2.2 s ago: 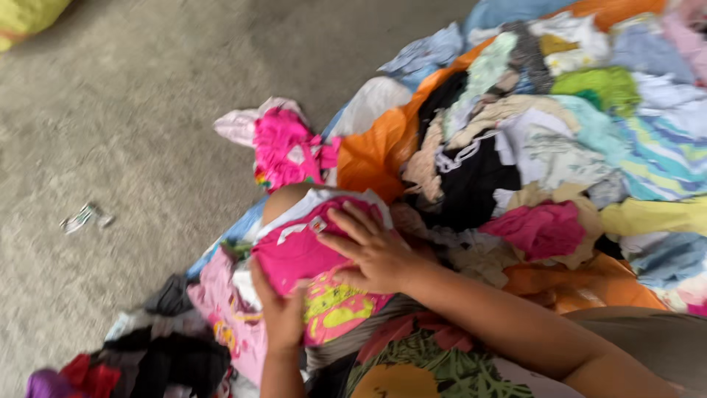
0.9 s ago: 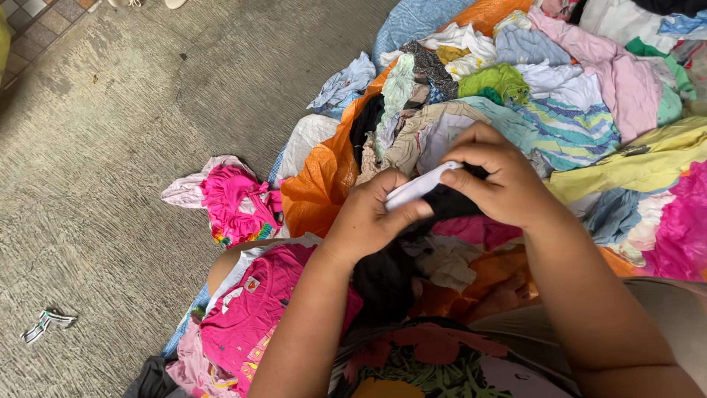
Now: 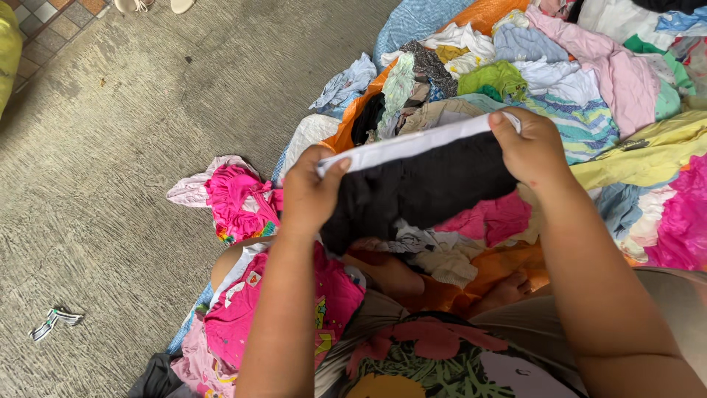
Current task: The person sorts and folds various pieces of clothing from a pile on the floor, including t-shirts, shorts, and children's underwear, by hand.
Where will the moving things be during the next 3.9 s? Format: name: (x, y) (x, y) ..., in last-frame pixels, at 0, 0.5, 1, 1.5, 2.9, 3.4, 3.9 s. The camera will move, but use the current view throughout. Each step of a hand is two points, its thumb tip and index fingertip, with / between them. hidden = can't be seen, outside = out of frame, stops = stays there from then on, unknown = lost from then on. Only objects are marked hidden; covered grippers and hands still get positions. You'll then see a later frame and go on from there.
black shorts with white waistband: (420, 179) (467, 189) (674, 292) (688, 294) stops
plain pink shirt: (488, 218) (488, 218) (488, 218) (488, 218) (466, 177) (375, 144) (304, 335)
left hand: (346, 168)/(336, 168) (464, 242)/(465, 216) (570, 348)/(607, 307) (494, 328)/(480, 298) (409, 170)/(405, 177) (246, 158)/(263, 135) outside
right hand: (496, 119)/(492, 126) (507, 202)/(503, 186) (625, 322)/(676, 294) (681, 257)/outside (542, 157)/(536, 142) (510, 110)/(497, 101) (435, 302)/(445, 319)

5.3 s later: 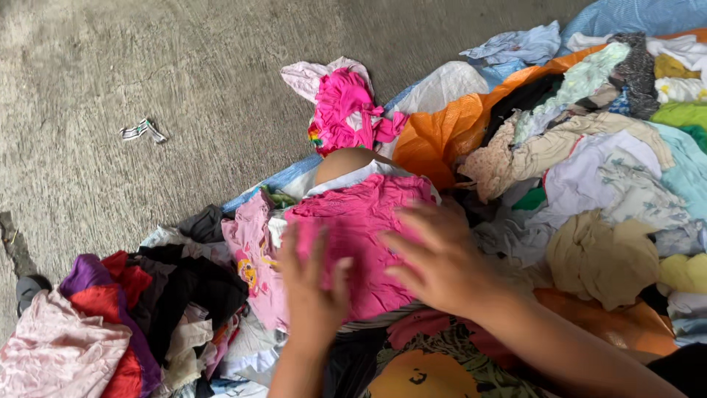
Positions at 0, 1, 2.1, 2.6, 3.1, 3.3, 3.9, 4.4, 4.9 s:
plain pink shirt: (362, 243) (471, 247) stops
cream floral strappy top: (489, 166) (491, 165) (610, 199) (544, 191) (566, 152) (556, 135) (605, 169) (579, 180) (592, 215)
left hand: (346, 267)/(328, 237) (464, 260)/(455, 216) (524, 153)/(528, 167) (435, 40)/(449, 43) (385, 53)/(402, 54) (356, 20)/(372, 23) (598, 159)/(611, 143) (620, 258)/(628, 197) (592, 197)/(583, 101)
right hand: (393, 271)/(387, 239) (504, 185)/(500, 179) outside (660, 242)/outside outside outside outside (617, 183)/(628, 156) (651, 248)/(663, 210)

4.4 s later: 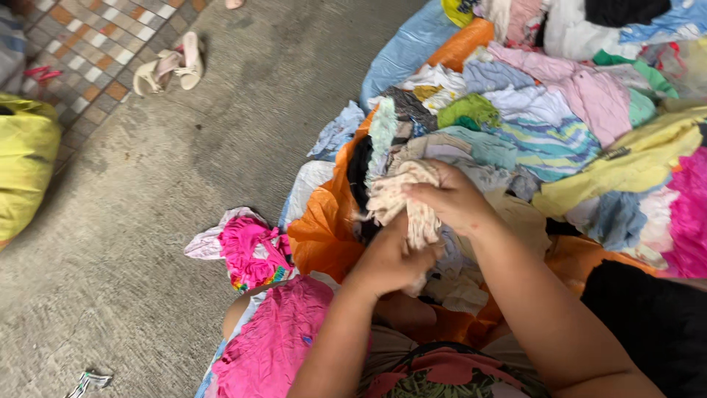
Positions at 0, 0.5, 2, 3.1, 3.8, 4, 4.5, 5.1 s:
cream floral strappy top: (404, 201) (411, 228) (407, 203) (420, 221) (344, 165) (270, 196) outside outside
left hand: (435, 251)/(418, 204) (388, 225)/(335, 174) (376, 225)/(376, 232) (396, 253)/(388, 250) (291, 230)/(215, 199) (327, 261)/(241, 216) outside outside
right hand: (411, 196)/(405, 175) (430, 239)/(415, 212) (443, 161)/(407, 168) (459, 180)/(458, 167) (410, 128)/(405, 93) (289, 267)/(268, 225) outside outside

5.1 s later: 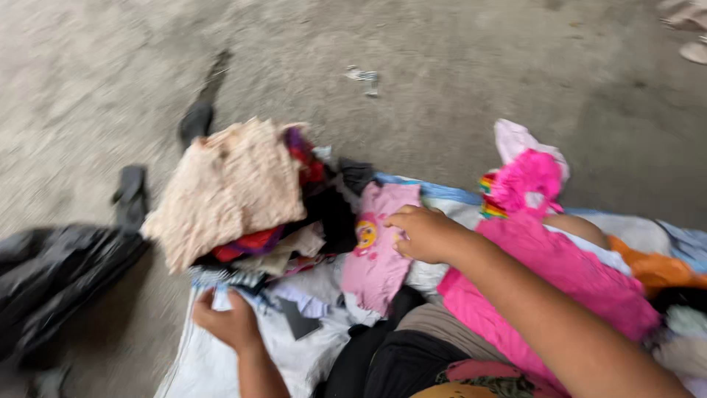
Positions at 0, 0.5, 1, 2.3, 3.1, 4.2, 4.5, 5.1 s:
beige shorts: outside outside outside (680, 321) outside outside outside outside
left hand: (232, 295)/(216, 289) (569, 304)/(576, 262) (583, 328)/(593, 277) outside outside outside outside outside
right hand: (397, 250)/(385, 231) (574, 302)/(582, 283) (634, 364)/(672, 341) outside outside outside outside outside

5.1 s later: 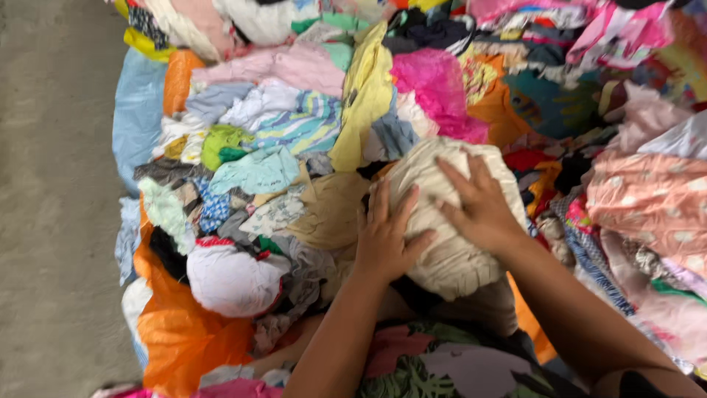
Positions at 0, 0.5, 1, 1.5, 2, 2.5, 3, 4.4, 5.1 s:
white underwear with red trim: (232, 276) (232, 276) (210, 317) (218, 332) (191, 314) (202, 313) (264, 152) (405, 183) (405, 183)
light blue underwear: (256, 171) (256, 171) (256, 171) (256, 171) (256, 171) (256, 171) (256, 171) (244, 181) (256, 265)
left hand: (436, 242)/(414, 195) (309, 314)/(291, 299) (239, 332)/(204, 308) (238, 336)/(226, 329) (118, 389)/(134, 385) (121, 371)/(124, 363) (205, 262)/(208, 249) (242, 309)/(241, 306) (265, 290)/(245, 274)
right hand: (438, 209)/(438, 168) (309, 287)/(308, 263) (239, 295)/(218, 296) (250, 279)/(234, 266) (257, 216)/(252, 214) (228, 206)/(226, 203) (362, 90)/(358, 89) (278, 183)/(268, 160) (272, 254)/(264, 253)

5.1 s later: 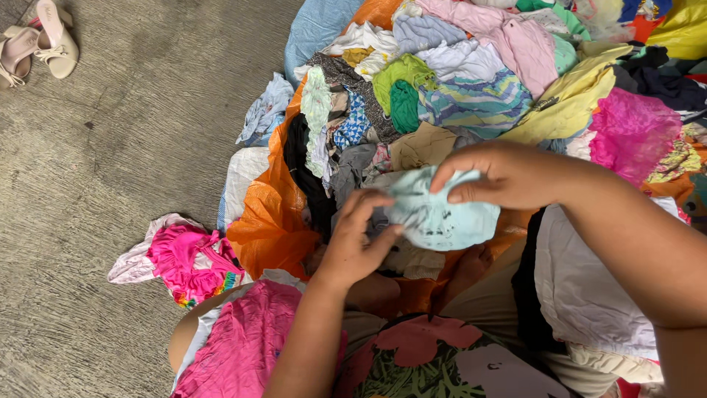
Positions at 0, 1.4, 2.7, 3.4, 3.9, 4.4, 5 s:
light blue underwear: (442, 208) (409, 218) (652, 273) (622, 290) stops
white garment with gray print: (405, 177) (405, 177) (405, 177) (405, 177) (364, 225) (336, 213) (350, 198)
left hand: (400, 230)/(397, 207) (315, 259)/(334, 264) (606, 319)/(626, 268) (375, 260)/(359, 243) (340, 230)/(312, 209) (301, 223)/(307, 224) (289, 227)/(295, 218)
right hand: (445, 206)/(429, 199) (482, 174)/(490, 172) (653, 289)/(679, 250) (429, 186)/(425, 167) (359, 204)/(357, 218) (365, 212)/(362, 204) (391, 166)/(391, 167)

